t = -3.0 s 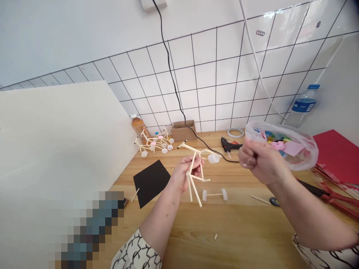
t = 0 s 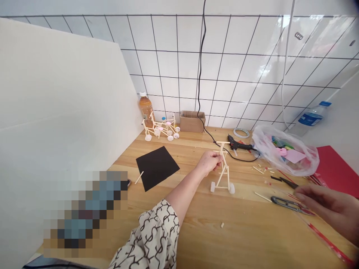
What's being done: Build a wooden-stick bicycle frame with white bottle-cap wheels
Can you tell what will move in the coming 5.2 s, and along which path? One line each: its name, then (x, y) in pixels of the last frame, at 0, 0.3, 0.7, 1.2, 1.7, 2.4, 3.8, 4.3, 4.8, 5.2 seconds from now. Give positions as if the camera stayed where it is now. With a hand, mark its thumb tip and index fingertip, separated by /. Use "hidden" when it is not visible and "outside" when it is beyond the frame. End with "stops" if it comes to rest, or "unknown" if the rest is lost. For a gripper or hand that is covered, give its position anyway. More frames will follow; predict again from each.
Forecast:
left hand: (223, 157)/(222, 162) (222, 158)/(222, 162) (221, 159)/(223, 163) (221, 160)/(222, 165) (223, 163)/(214, 171) (218, 183)/(216, 185) (216, 190)/(219, 187) stops

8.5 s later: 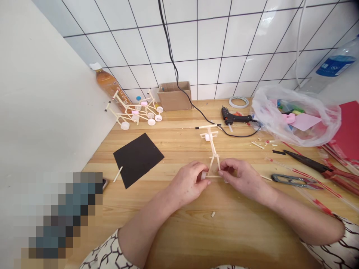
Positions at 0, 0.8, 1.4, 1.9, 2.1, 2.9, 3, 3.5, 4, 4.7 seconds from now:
right hand: (220, 171)/(222, 176) (222, 168)/(221, 172) (230, 162)/(228, 167) (230, 139)/(225, 136) (222, 133)/(217, 129) (220, 133)/(215, 135) stops

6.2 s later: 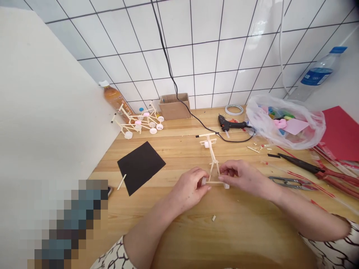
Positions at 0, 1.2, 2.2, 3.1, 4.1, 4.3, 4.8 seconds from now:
right hand: (219, 177)/(221, 180) (217, 174)/(224, 180) (214, 175)/(217, 178) (210, 174)/(213, 180) (210, 175)/(211, 181) (210, 176)/(212, 181) (210, 174)/(216, 180)

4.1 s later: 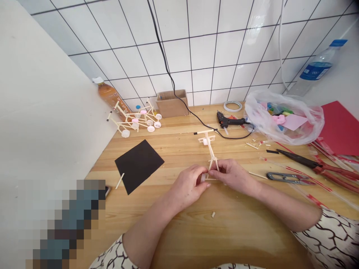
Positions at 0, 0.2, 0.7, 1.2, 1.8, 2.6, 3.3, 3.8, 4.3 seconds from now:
right hand: (209, 172)/(211, 178) (209, 173)/(211, 178) (209, 171)/(215, 177) (209, 169)/(214, 177) (210, 170)/(215, 177) (231, 197)/(228, 202) (235, 211)/(225, 216) (266, 172)/(272, 176) (236, 124)/(232, 120)

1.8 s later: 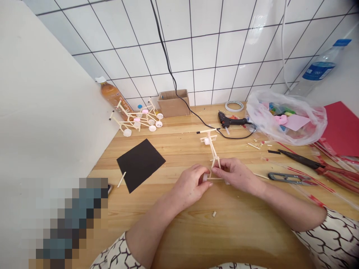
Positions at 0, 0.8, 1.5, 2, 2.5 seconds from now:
right hand: (212, 169)/(216, 176) (232, 197)/(229, 202) (236, 211)/(226, 216) (268, 172)/(274, 177) (238, 124)/(233, 120)

